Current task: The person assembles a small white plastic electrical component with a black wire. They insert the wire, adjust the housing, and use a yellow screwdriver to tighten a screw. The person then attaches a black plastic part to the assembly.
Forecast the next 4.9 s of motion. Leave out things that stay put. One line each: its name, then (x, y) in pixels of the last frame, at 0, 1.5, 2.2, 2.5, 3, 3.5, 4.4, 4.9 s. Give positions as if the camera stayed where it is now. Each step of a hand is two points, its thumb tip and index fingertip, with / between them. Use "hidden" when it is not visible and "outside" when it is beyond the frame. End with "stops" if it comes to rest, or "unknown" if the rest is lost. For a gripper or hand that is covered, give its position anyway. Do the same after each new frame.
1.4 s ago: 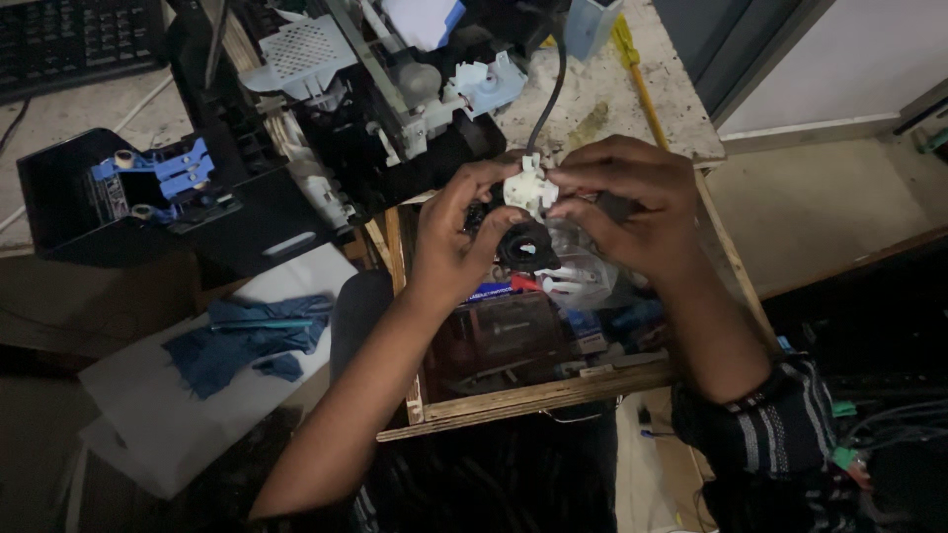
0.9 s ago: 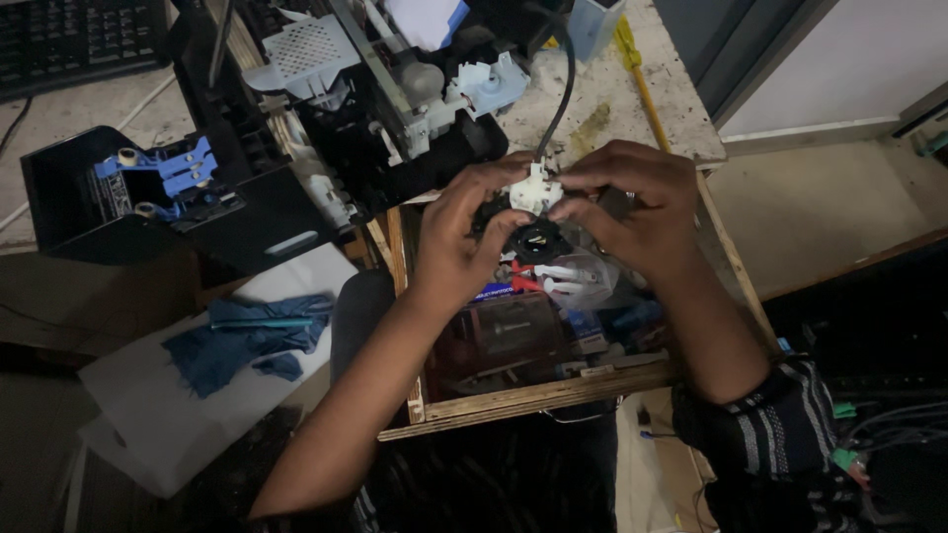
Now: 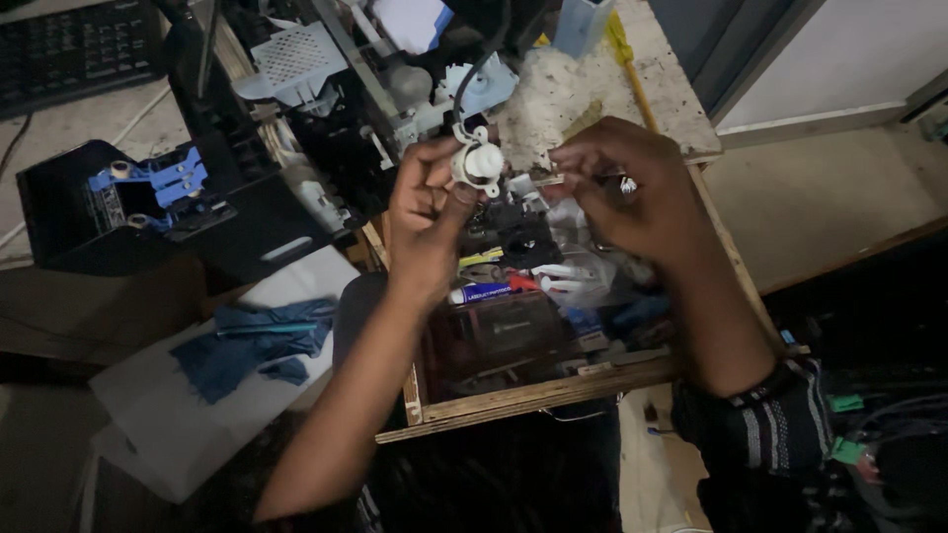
white plastic housing with black wire: (480, 163) (435, 150) (412, 142) (429, 148) (453, 158) (491, 171) (572, 99) (623, 24)
black plastic assembly: (511, 230) (511, 230) (511, 230) (503, 172) (512, 180) (552, 169) (640, 77) (702, 34)
left hand: (473, 182)/(459, 144) (428, 171)/(414, 132) (414, 167)/(392, 138) (434, 168)/(405, 138) (454, 180)/(422, 147) (493, 196)/(471, 158) (556, 137)/(543, 70) (602, 72)/outside
right hand: (573, 184)/(556, 155) (548, 242)/(540, 161) (472, 249)/(507, 151) (528, 209)/(553, 125) (524, 199)/(515, 156) (566, 194)/(561, 125) (660, 117)/(688, 40) (717, 71)/outside

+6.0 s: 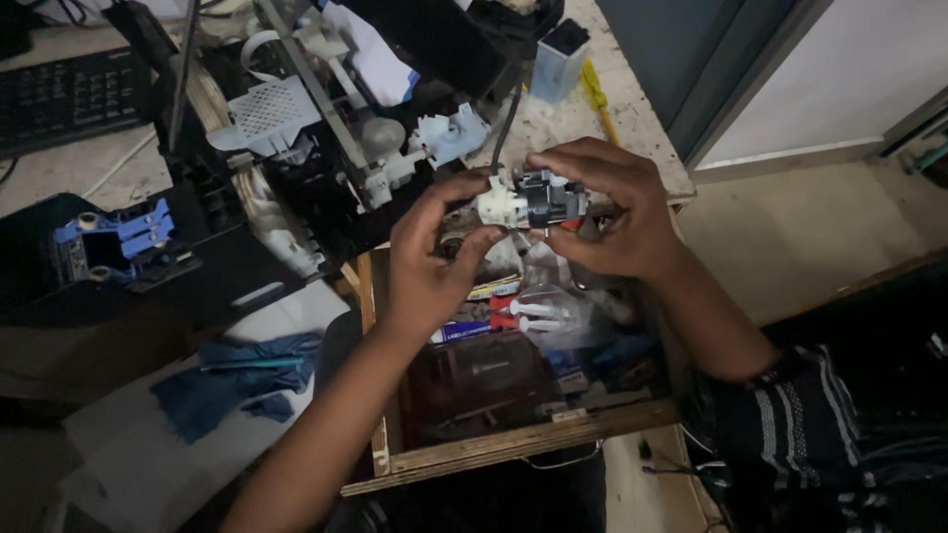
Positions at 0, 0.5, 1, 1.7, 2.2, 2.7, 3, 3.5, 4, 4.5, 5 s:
right hand: (548, 235)/(537, 157) (552, 215)/(558, 136) (548, 229)/(534, 149) (534, 231)/(520, 156) (537, 232)/(523, 159) (530, 234)/(518, 157) (529, 232)/(519, 157) (529, 232)/(518, 157) (528, 229)/(521, 153) (531, 229)/(522, 157) (528, 235)/(527, 160)

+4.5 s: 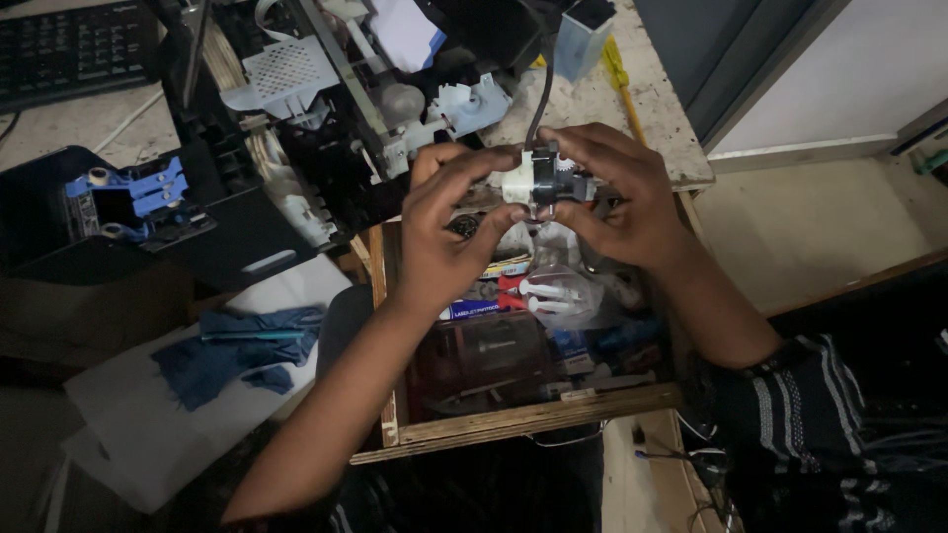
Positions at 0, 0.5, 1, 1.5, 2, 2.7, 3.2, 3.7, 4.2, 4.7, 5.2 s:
white plastic housing with black wire: (518, 181) (520, 187) (520, 195) (509, 149) (498, 153) (497, 146) (491, 144) (510, 150) (508, 135) (525, 165) (533, 176)
black plastic assembly: (560, 179) (560, 182) (559, 189) (530, 170) (518, 172) (526, 203) (495, 198) (502, 205) (499, 174) (503, 192) (507, 196)
small white plastic disc: hidden hidden hidden hidden hidden (591, 138) (547, 169) (544, 172) (543, 158) (555, 150) hidden
left hand: (524, 212)/(511, 161) (526, 215)/(513, 176) (528, 221)/(517, 187) (523, 200)/(497, 157) (512, 193)/(485, 139) (477, 181)/(479, 130) (460, 163)/(458, 121) (479, 178)/(472, 138) (521, 190)/(466, 116) (527, 205)/(494, 137) (531, 215)/(505, 155)
right hand: (551, 210)/(548, 134) (549, 216)/(554, 137) (545, 218)/(545, 140) (549, 189)/(544, 126) (529, 196)/(530, 138) (589, 193)/(576, 104) (513, 224)/(527, 145) (514, 239)/(530, 141) (505, 218)/(529, 127) (556, 175)/(544, 127) (549, 173)/(537, 148)

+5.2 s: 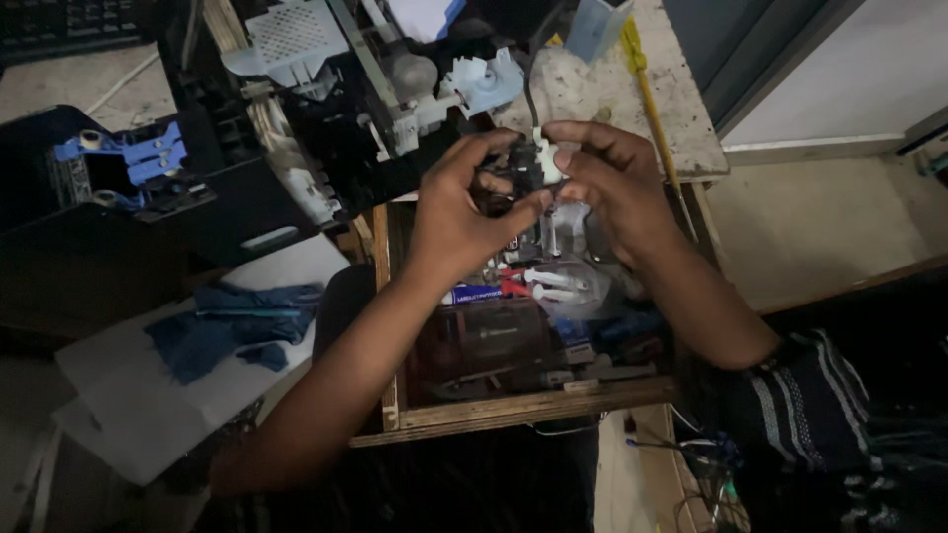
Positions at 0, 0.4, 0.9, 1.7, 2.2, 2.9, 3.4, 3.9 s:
black plastic assembly: (521, 181) (516, 184) (516, 198) (499, 198) (497, 200) (497, 187) (499, 189) (506, 195)
small white plastic disc: hidden hidden hidden (571, 131) (560, 149) (544, 174) (569, 137) (524, 170)
left hand: (545, 201)/(521, 138) (539, 193)/(513, 132) (527, 199)/(510, 137) (487, 199)/(504, 127) (478, 202)/(507, 126) (487, 178)/(507, 135) (491, 179)/(506, 137) (509, 188)/(528, 136)
right hand: (565, 159)/(553, 132) (564, 149)/(555, 123) (568, 147)/(557, 126) (574, 144)/(558, 109) (549, 168)/(540, 130) (545, 203)/(532, 158) (569, 146)/(554, 110) (542, 172)/(536, 152)

